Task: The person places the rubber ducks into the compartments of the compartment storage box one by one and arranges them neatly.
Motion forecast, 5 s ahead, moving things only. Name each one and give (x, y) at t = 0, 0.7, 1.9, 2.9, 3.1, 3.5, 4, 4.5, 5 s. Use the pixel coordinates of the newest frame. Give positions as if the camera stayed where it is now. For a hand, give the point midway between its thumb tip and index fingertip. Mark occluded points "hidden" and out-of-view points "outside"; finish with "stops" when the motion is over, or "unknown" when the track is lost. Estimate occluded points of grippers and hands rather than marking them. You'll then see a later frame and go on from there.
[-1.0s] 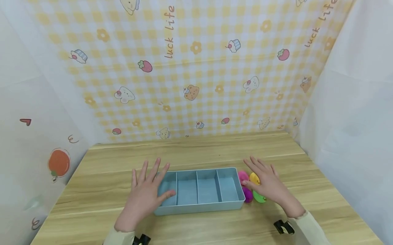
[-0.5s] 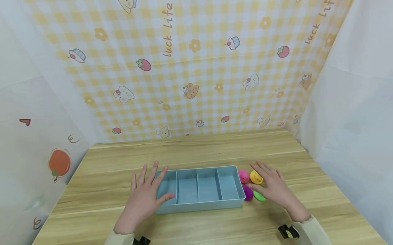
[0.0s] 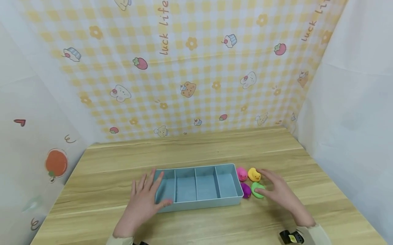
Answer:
green rubber duck: (258, 190) (258, 190) (256, 181) (230, 174) (223, 175) (211, 176) (190, 179) (169, 179) (163, 183)
right hand: (254, 181) (257, 189) (256, 183) (230, 175) (222, 177) (210, 179) (188, 182) (166, 183) (158, 187)

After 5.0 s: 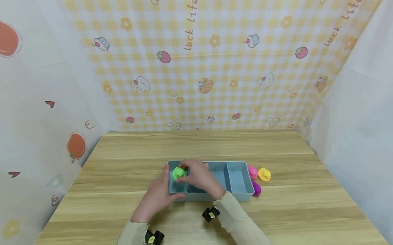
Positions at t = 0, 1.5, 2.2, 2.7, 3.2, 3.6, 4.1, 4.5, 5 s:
right hand: (174, 178) (173, 184) (178, 178) (190, 176) (201, 174) (218, 173) (240, 172) (252, 179) (255, 188)

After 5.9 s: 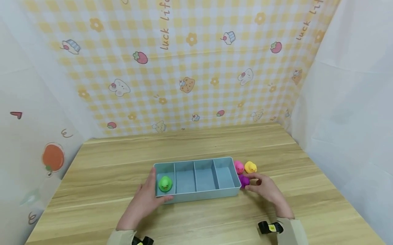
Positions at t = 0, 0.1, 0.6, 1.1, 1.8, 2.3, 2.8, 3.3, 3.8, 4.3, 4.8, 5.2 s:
purple rubber duck: (244, 181) (244, 181) (246, 176) (245, 171) (235, 169) (229, 169) (219, 168) (208, 169) (197, 169) (188, 172) (184, 178) (184, 180)
right hand: (243, 183) (244, 183) (246, 179) (245, 174) (235, 170) (229, 171) (218, 170) (206, 171) (195, 171) (184, 176) (181, 182) (180, 184)

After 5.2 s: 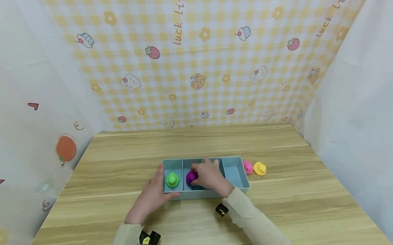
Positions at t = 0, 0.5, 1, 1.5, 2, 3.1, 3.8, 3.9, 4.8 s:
right hand: (189, 181) (189, 181) (189, 179) (191, 178) (197, 177) (215, 174) (229, 168) (232, 168) (260, 167)

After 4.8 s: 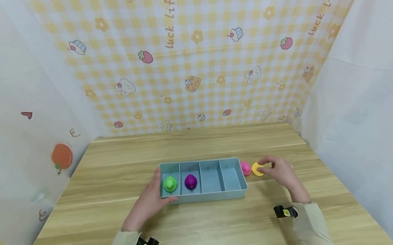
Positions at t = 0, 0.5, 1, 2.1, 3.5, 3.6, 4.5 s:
yellow rubber duck: (258, 169) (258, 169) (258, 169) (258, 167) (240, 162) (237, 163) (212, 171)
right hand: (257, 168) (259, 170) (258, 171) (257, 168) (240, 163) (236, 164) (210, 174)

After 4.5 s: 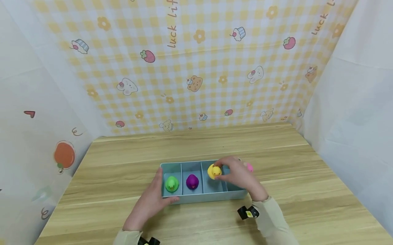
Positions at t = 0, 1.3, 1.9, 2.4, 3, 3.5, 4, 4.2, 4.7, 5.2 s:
yellow rubber duck: (214, 171) (211, 180) stops
right hand: (212, 175) (208, 184) (211, 175) (222, 169) (244, 164) (247, 166) (244, 169) (244, 170) (246, 170) (249, 167)

